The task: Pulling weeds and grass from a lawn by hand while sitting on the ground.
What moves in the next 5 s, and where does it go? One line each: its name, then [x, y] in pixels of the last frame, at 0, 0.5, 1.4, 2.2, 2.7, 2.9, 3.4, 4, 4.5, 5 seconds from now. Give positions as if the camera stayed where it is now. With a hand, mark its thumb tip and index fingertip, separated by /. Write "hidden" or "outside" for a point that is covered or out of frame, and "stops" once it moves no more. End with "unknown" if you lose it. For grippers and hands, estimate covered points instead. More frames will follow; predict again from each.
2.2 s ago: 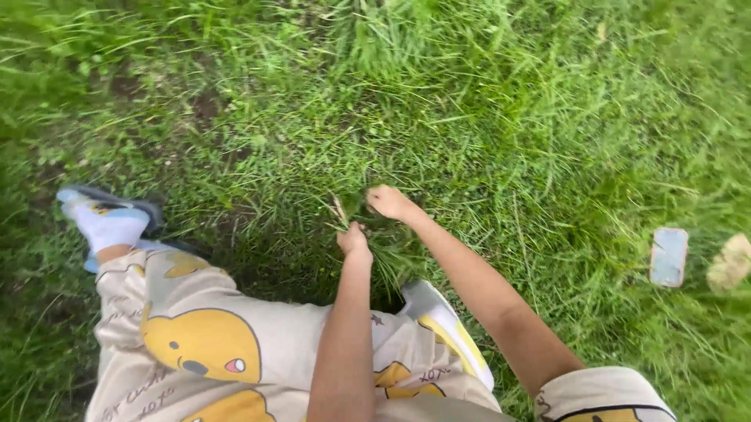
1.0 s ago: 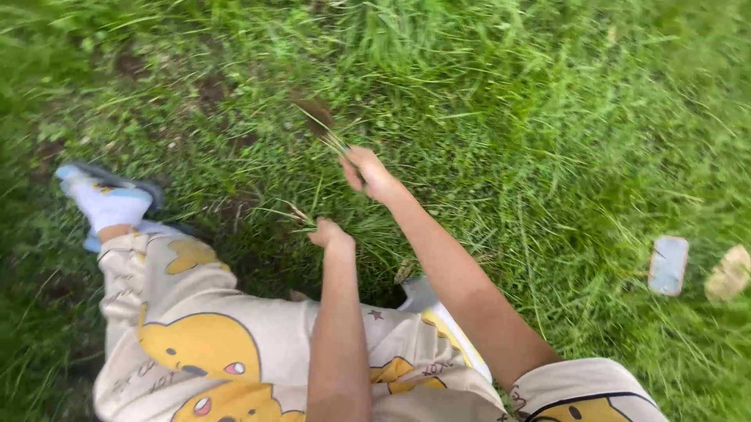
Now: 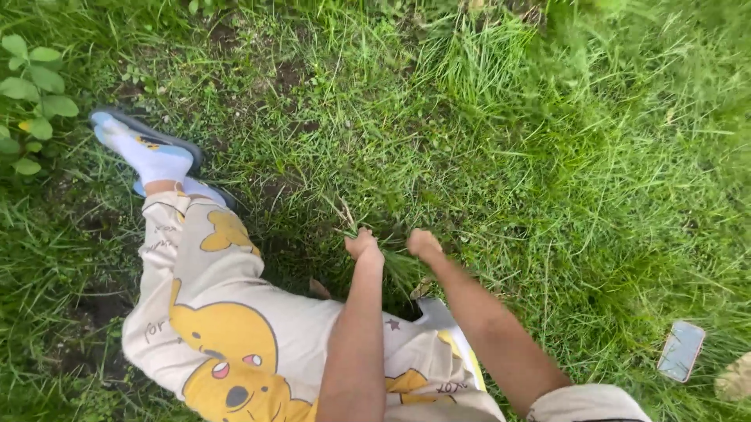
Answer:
bunch of long grass with pale roots: [371, 244] [375, 218] [526, 48] hidden hidden hidden hidden hidden hidden hidden
grass tuft with soil clod: [407, 234] [381, 206] hidden hidden hidden hidden hidden hidden hidden hidden
small bunch of short weed stems: hidden hidden hidden hidden hidden hidden [370, 234] [346, 239] [350, 233] [320, 230]
left hand: [362, 228]/[347, 235] [380, 214]/[370, 230] [356, 203]/[358, 197] [337, 227]/[337, 220] [344, 230]/[343, 222] [341, 232]/[342, 225] [351, 230]/[351, 237] [341, 243]/[342, 231] [342, 239]/[343, 230] [314, 231]/[318, 225]
right hand: [410, 244]/[416, 248] [385, 220]/[386, 224] [535, 31]/outside [360, 231]/[356, 228] [362, 196]/[367, 196] [367, 199]/[372, 204] [364, 242]/[364, 247] [360, 194]/[363, 192] [343, 217]/[347, 225] [304, 192]/[292, 191]

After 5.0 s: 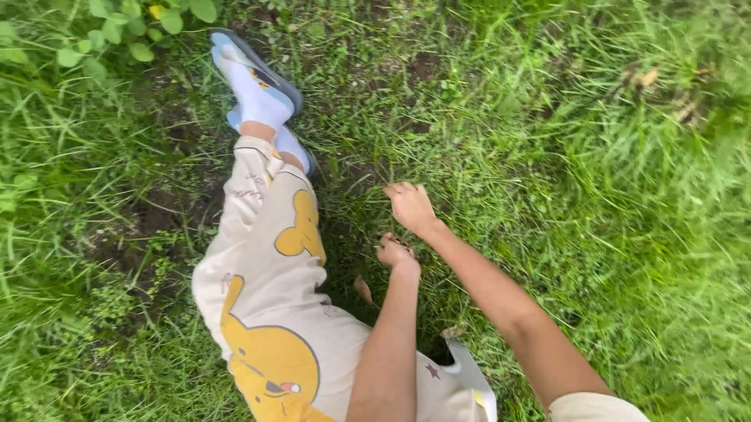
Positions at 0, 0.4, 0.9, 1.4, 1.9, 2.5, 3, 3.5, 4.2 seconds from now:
small bunch of short weed stems: [393, 243] [386, 237] [387, 245] [392, 246] [363, 263] [398, 253] [402, 265] [416, 257] [416, 257]
left hand: [386, 241]/[393, 236] [380, 237]/[385, 232] [385, 242]/[392, 238] [397, 231]/[407, 232] [345, 242]/[354, 237] [397, 254]/[403, 247] [397, 259]/[402, 257] [417, 258]/[423, 256] [426, 259]/[424, 259]
right hand: [398, 201]/[385, 193] [384, 170]/[388, 172] [393, 197]/[391, 200] [401, 226]/[402, 235] [355, 222]/[356, 220] [418, 232]/[418, 241] [440, 260]/[431, 250] [463, 233]/[460, 246] [460, 266]/[455, 259]

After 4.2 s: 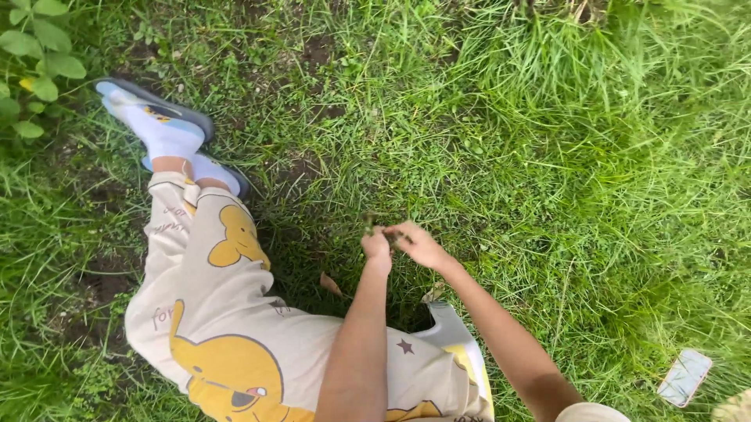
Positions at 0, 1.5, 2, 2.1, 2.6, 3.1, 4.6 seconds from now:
small bunch of short weed stems: [373, 229] [363, 233] [362, 237] [370, 236] [416, 233] [444, 229] hidden
left hand: [382, 227]/[383, 228] [363, 236]/[373, 233] [364, 240]/[362, 238] [370, 240]/[369, 240] [417, 234]/[399, 240] [451, 229]/[446, 231] [414, 223]/[418, 219]
right hand: [411, 223]/[405, 218] [415, 204]/[418, 202] [414, 217]/[414, 214] [412, 228]/[408, 224] [427, 243]/[423, 237] [505, 243]/[495, 234] [484, 204]/[487, 209]

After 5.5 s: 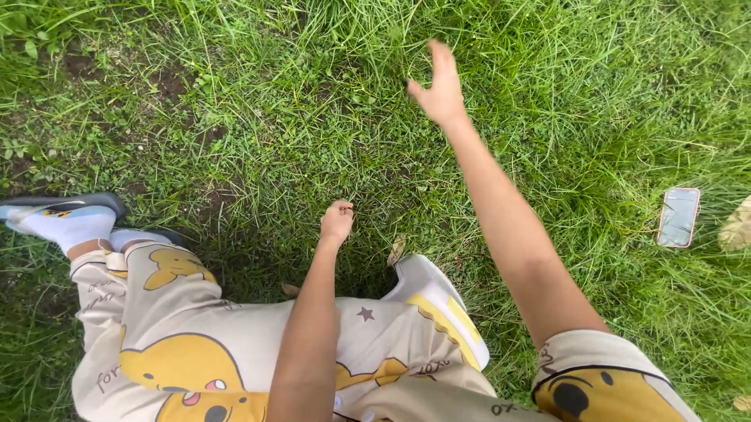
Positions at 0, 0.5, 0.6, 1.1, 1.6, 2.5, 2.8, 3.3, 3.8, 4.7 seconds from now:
left hand: [349, 211]/[353, 207] [355, 217]/[358, 215] [355, 218]/[357, 216] [358, 222]/[361, 219] [358, 221]/[361, 219] [353, 217]/[357, 213] [352, 220]/[356, 216] [347, 221]/[354, 217] [353, 220]/[358, 216] [298, 237]/[304, 232]
right hand: [407, 86]/[427, 53] [404, 230]/[412, 241] [408, 234]/[410, 245] [409, 221]/[402, 229] [399, 247]/[409, 231] [396, 154]/[401, 144] [420, 226]/[423, 227] [418, 228]/[416, 233] [407, 163]/[401, 161] [308, 201]/[301, 195]

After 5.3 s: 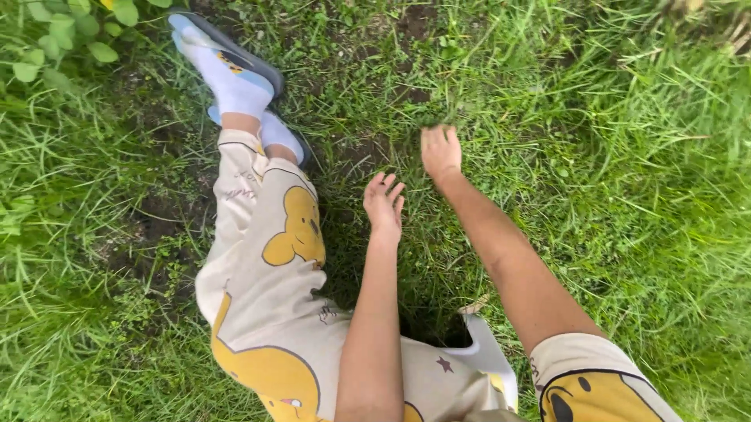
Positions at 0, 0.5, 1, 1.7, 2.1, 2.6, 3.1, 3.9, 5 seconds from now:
left hand: [386, 186]/[384, 176] [396, 209]/[398, 200] [401, 210]/[403, 202] [400, 213]/[403, 200] [403, 220]/[405, 209] [404, 213]/[408, 206] [471, 212]/[462, 191] [382, 215]/[380, 214] [387, 179]/[387, 170]
right hand: [431, 148]/[425, 133] [446, 172]/[441, 165] [425, 166]/[419, 174] [442, 169]/[439, 166] [441, 189]/[439, 193] [567, 155]/[589, 152] [496, 186]/[437, 197] [407, 223]/[421, 228] [438, 207]/[433, 215]

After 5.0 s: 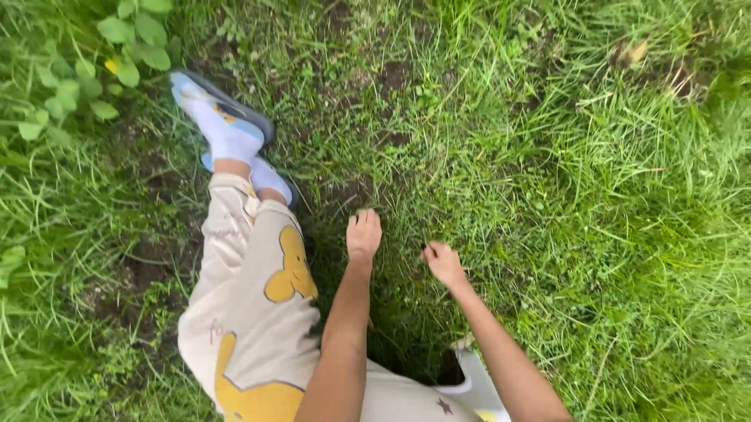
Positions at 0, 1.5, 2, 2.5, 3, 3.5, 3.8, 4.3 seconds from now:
left hand: [375, 224]/[374, 215] [427, 222]/[434, 216] [418, 224]/[413, 228] [440, 233]/[432, 251] [449, 249]/[451, 252] [460, 252]/[458, 248] [476, 264]/[472, 260] [664, 202]/[646, 147]
right hand: [424, 249]/[420, 257] [449, 231]/[450, 228] [441, 236]/[438, 242] [466, 280]/[459, 288] [498, 254]/[499, 249] [497, 256]/[494, 258] [482, 259]/[474, 251] [665, 192]/[702, 171]

